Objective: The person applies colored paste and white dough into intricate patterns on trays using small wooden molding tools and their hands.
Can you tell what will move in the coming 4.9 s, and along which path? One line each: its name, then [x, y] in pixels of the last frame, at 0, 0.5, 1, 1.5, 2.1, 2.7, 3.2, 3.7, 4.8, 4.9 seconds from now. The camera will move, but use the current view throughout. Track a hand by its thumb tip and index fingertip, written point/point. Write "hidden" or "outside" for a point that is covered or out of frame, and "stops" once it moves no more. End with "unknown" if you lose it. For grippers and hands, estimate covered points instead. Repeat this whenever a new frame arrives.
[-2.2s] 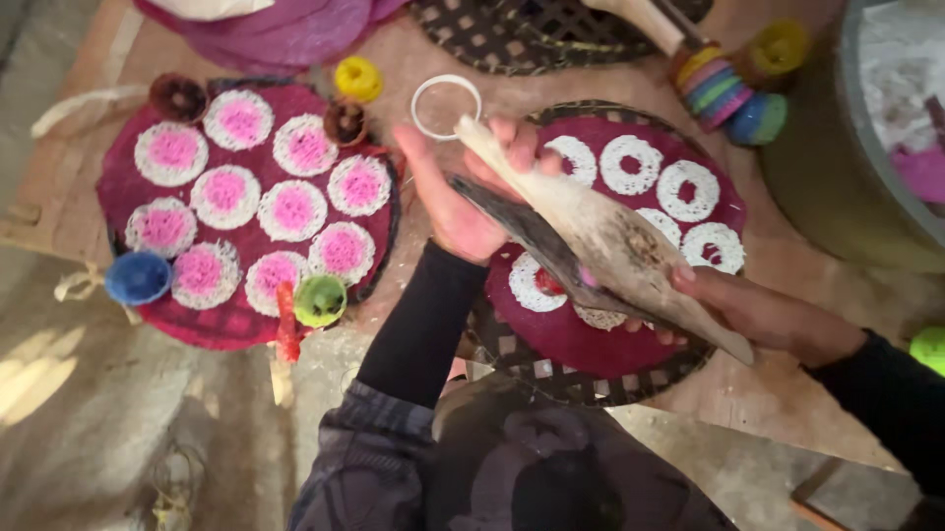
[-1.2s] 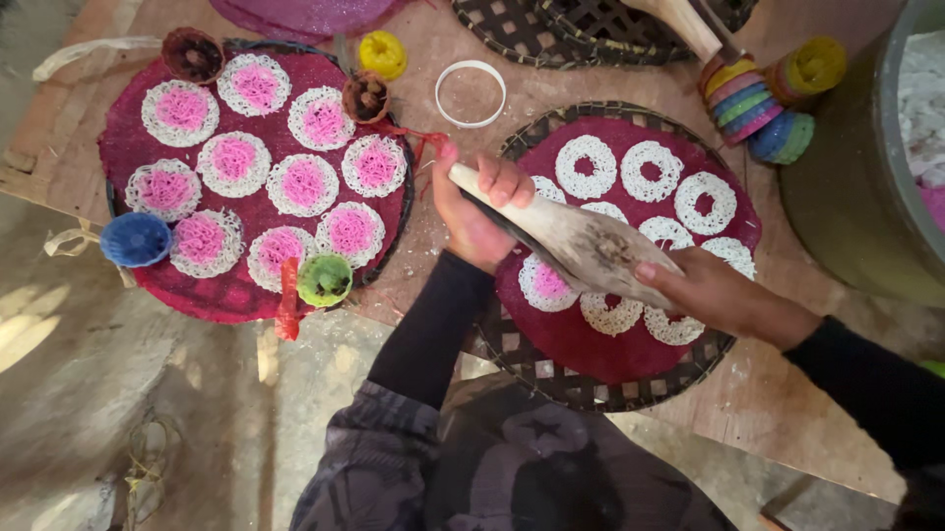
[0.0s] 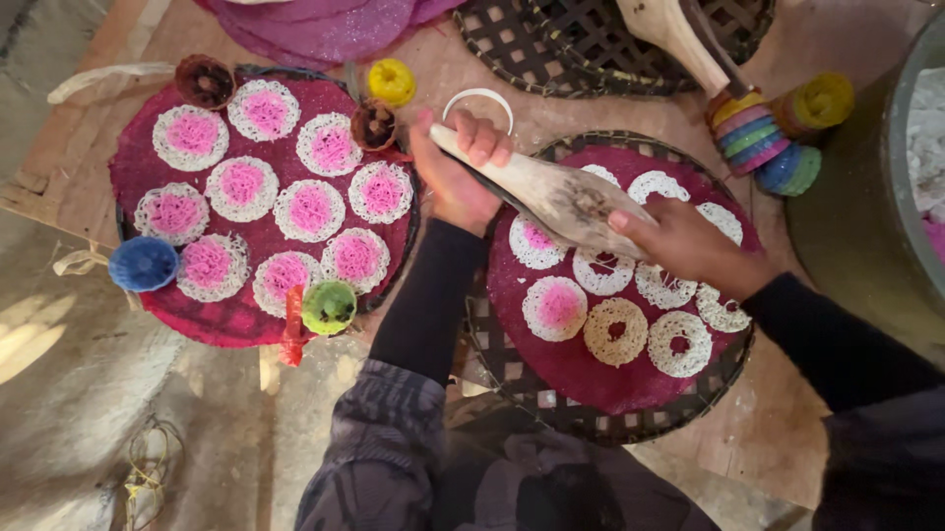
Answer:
pale wooden press handle with white plunger: [561, 196] [645, 230] [651, 231] [667, 228] [700, 191] [714, 265] [893, 314] [853, 441] [812, 334] [781, 324]
dark wooden press handle with barrel: [520, 207] [602, 244] [608, 237] [614, 220] [649, 182] [628, 200] [695, 314] [647, 349] [729, 218] [683, 214]
left hand: [424, 105]/[458, 145] [505, 121]/[547, 165] [523, 130]/[555, 169] [603, 163]/[626, 163] [622, 239]/[630, 233] [763, 305]/[770, 248] [685, 356]/[676, 325] [618, 390]/[657, 372] [719, 270]/[738, 220] [689, 256]/[709, 185]
right hand: [617, 216]/[647, 251] [702, 244]/[702, 294] [704, 252]/[724, 306] [730, 260]/[725, 291] [758, 248]/[740, 262] [916, 215]/[908, 167] [826, 314]/[883, 266] [828, 444]/[874, 397] [863, 291]/[808, 254] [885, 299]/[856, 272]

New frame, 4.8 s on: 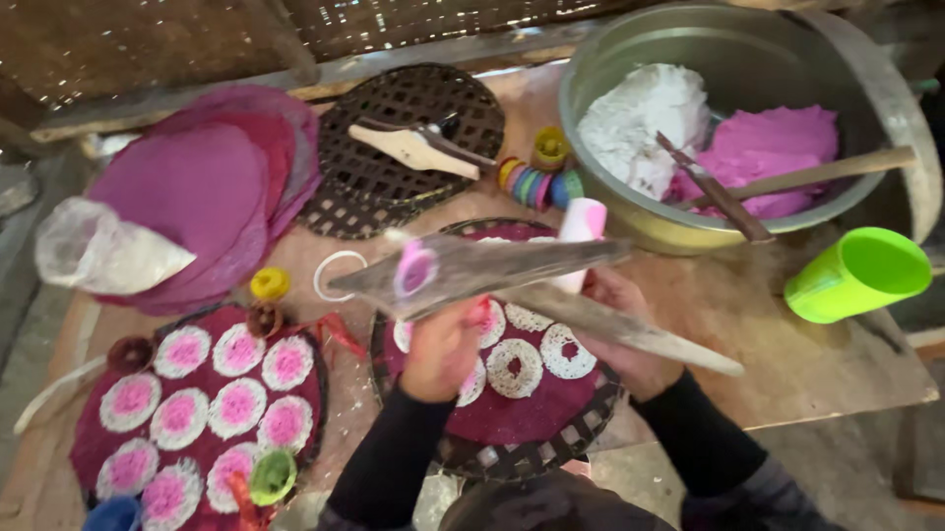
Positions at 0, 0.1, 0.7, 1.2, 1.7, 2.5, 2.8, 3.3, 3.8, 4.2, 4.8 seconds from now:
pale wooden press handle with white plunger: [579, 307] [554, 312] [464, 252] [493, 263] [515, 249] [498, 235] [507, 232] [536, 187] [487, 206] [430, 222] [501, 210]
dark wooden press handle with barrel: [458, 270] [417, 286] [443, 341] [515, 365] [570, 340] [575, 308] [581, 306] [587, 249] [547, 256] [483, 266] [558, 268]
short dark wooden spatula: [713, 187] [713, 187] [701, 182] [652, 59] [663, 64] stops
long wooden spatula: [809, 176] [809, 176] [809, 176] [809, 176] [775, 181] [793, 136] [787, 148] [752, 193] [641, 251] [643, 262] [692, 272]
left hand: [474, 304]/[468, 268] [436, 309]/[425, 260] [429, 293]/[396, 258] [477, 317]/[446, 285] [538, 308]/[514, 273] [493, 311]/[469, 274] [513, 292]/[487, 258] [577, 204]/[553, 183] [552, 213]/[505, 194] [490, 216]/[443, 223] [560, 238]/[533, 235]
right hand: [597, 260]/[557, 256] [620, 255]/[597, 249] [726, 198]/[691, 166] [661, 72]/[676, 54] [792, 174]/[769, 151] [763, 139]/[773, 145] [764, 155]/[771, 154] [859, 152]/[824, 150] [683, 258]/[646, 215] [694, 289]/[688, 259] [691, 287]/[666, 246]

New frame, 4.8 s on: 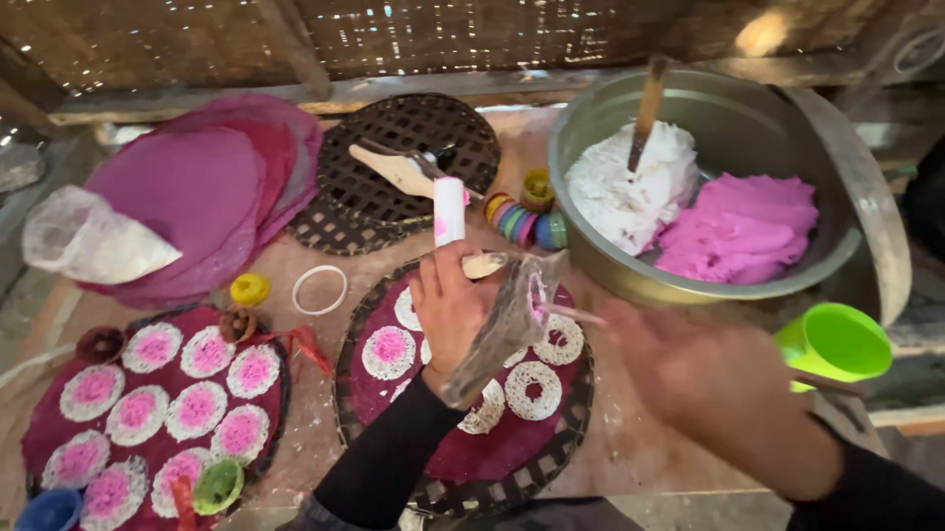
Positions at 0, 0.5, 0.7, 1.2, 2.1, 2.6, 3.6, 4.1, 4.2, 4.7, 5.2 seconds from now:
pale wooden press handle with white plunger: [465, 254] [407, 224] [473, 280] [542, 390] [532, 389] [505, 349] [496, 379] [594, 299] [614, 285] [628, 263] [634, 284]
dark wooden press handle with barrel: [514, 317] [399, 290] [357, 305] [379, 319] [498, 430] [478, 383] [459, 399] [540, 331] [558, 318] [570, 295] [582, 310]
woven tray with red cloth and dough rings: [465, 386] [465, 386] [465, 386] [465, 386] [465, 386] [465, 386] [465, 386] [465, 386] [465, 386] [486, 381] [483, 375]
long wooden spatula: [650, 332] [790, 235] [848, 235] [687, 203] [687, 203] [687, 203] [687, 203] [687, 203] [687, 203] hidden hidden
left hand: [520, 288]/[494, 281] [438, 258]/[410, 242] [403, 285]/[395, 261] [426, 321]/[424, 297] [539, 447]/[518, 421] [295, 330]/[374, 277] [346, 337]/[377, 367] [406, 482]/[407, 485] outside outside [365, 454]/[359, 473]
right hand: [641, 351]/[622, 307] [816, 258]/[845, 272] [753, 231]/[802, 225] [572, 341]/[474, 366] [552, 445]/[536, 368] [588, 361]/[580, 398] [556, 385]/[578, 394] [637, 368]/[593, 360] [644, 362]/[596, 351] [662, 334]/[604, 324] [669, 371]/[611, 366]

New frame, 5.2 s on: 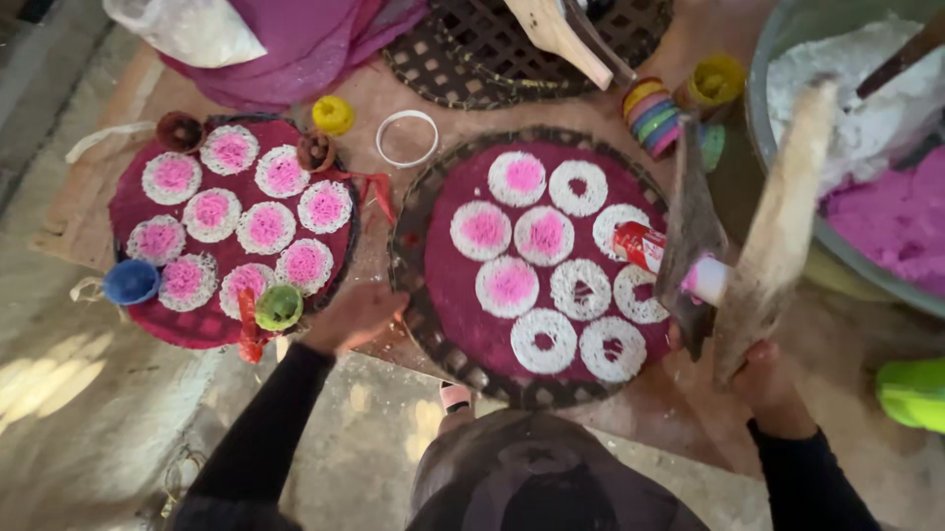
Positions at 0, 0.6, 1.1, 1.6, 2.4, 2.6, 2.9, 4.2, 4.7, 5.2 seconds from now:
pale wooden press handle with white plunger: [775, 236] [575, 269] [546, 291] [544, 297] [599, 254] [586, 246] [592, 246] [633, 313] [578, 266] [636, 306]
dark wooden press handle with barrel: [690, 243] [536, 292] [506, 304] [500, 303] [560, 266] [546, 256] [549, 254] [586, 306] [581, 320] [599, 302]
woven tray with red cloth and dough rings: [539, 268] [530, 247] stops
left hand: [405, 302]/[395, 316] [372, 161]/[461, 136] [418, 207]/[444, 240] [417, 216]/[438, 244] [477, 160]/[500, 197] [475, 162]/[498, 197] [476, 157]/[499, 192] [525, 200]/[553, 238] [621, 332]/[622, 265] [575, 288]/[566, 277]
right hand: [768, 349]/[691, 313] [665, 329]/[633, 350] [613, 317]/[616, 352] [607, 319]/[623, 336] [664, 283]/[684, 323] [658, 278]/[677, 320] [656, 277]/[679, 306] [697, 348]/[716, 374] [682, 316]/[704, 306] [650, 185]/[672, 166]

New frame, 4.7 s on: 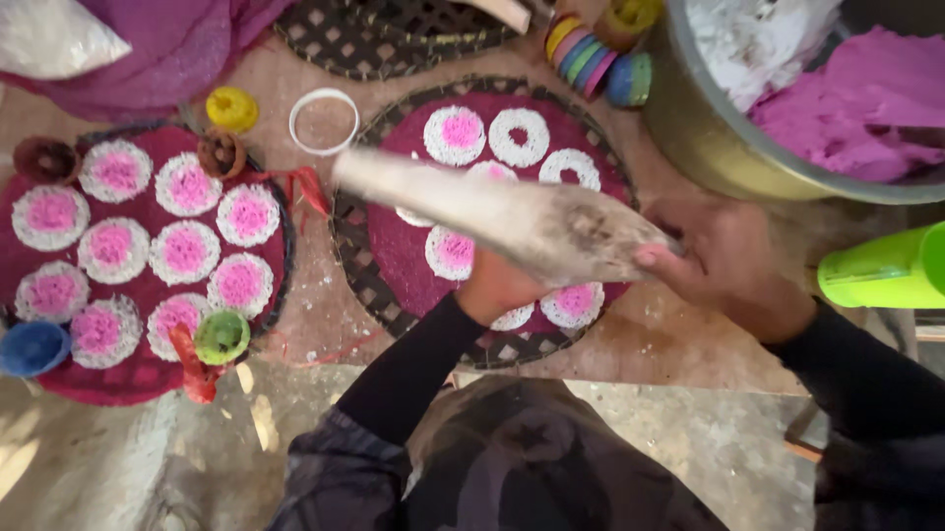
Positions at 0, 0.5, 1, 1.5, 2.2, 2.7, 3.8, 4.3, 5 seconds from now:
pale wooden press handle with white plunger: [539, 224] [604, 250] [637, 234] [756, 194] [550, 216] [555, 227] [436, 161] [407, 179] [414, 177]
dark wooden press handle with barrel: [554, 277] [570, 252] [525, 278] [524, 241] [406, 229] [462, 268] [407, 263] [380, 279] [365, 273]
long wooden spatula: [908, 134] [908, 134] [908, 134] [908, 134] [908, 134] [908, 134] outside outside outside
left hand: [595, 279]/[582, 213] [542, 245]/[531, 235] [514, 330]/[505, 291] [534, 294]/[536, 243] [414, 150]/[443, 118] [487, 218]/[496, 181] [353, 152]/[404, 189] [327, 172]/[368, 183] [328, 177]/[377, 187]
right hand: [649, 249]/[667, 236] [594, 124]/[611, 101] [597, 273]/[605, 220] [734, 202]/[744, 159] [657, 222]/[635, 182] [663, 228]/[650, 222] [944, 54]/[943, 72] outside [863, 50]/[872, 60]

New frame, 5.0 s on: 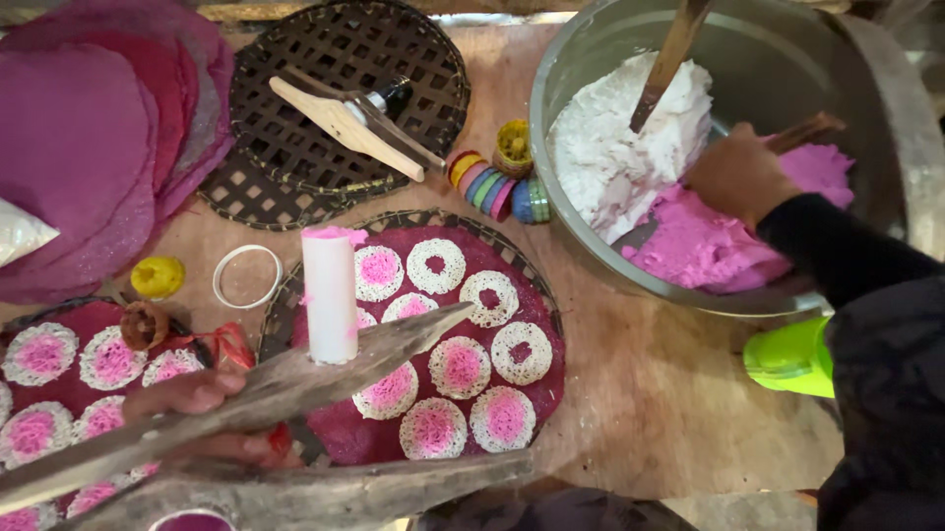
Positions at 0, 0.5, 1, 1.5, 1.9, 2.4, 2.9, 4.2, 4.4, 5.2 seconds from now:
pale wooden press handle with white plunger: [303, 381] [286, 385] [287, 386] [375, 297] [327, 310] [314, 314] [288, 307] [556, 370] [513, 384] [527, 309]
dark wooden press handle with barrel: [251, 501] [217, 512] [229, 510] [429, 367] [392, 378] [382, 375] [358, 366] [394, 421] [412, 448] [489, 351]
long wooden spatula: [768, 150] [780, 168] [798, 184] [674, 321] [582, 453] [559, 432] [685, 333] [746, 260] stops
left hand: [208, 408]/[264, 402] [205, 427]/[230, 402] [249, 399]/[240, 361] [448, 321]/[391, 293] [403, 340]/[377, 329] [392, 325]/[327, 316] [368, 328]/[314, 304] [461, 454]/[434, 404] [453, 489]/[434, 435] [343, 288]/[384, 229]
right hand: [707, 180]/[717, 186] [707, 210]/[719, 211] [709, 223]/[721, 225] [711, 328]/[708, 311] [529, 446]/[507, 406] [546, 449]/[559, 434] [711, 369]/[730, 362] [540, 457]/[558, 345] [524, 488]/[540, 359] [631, 370]/[602, 346]

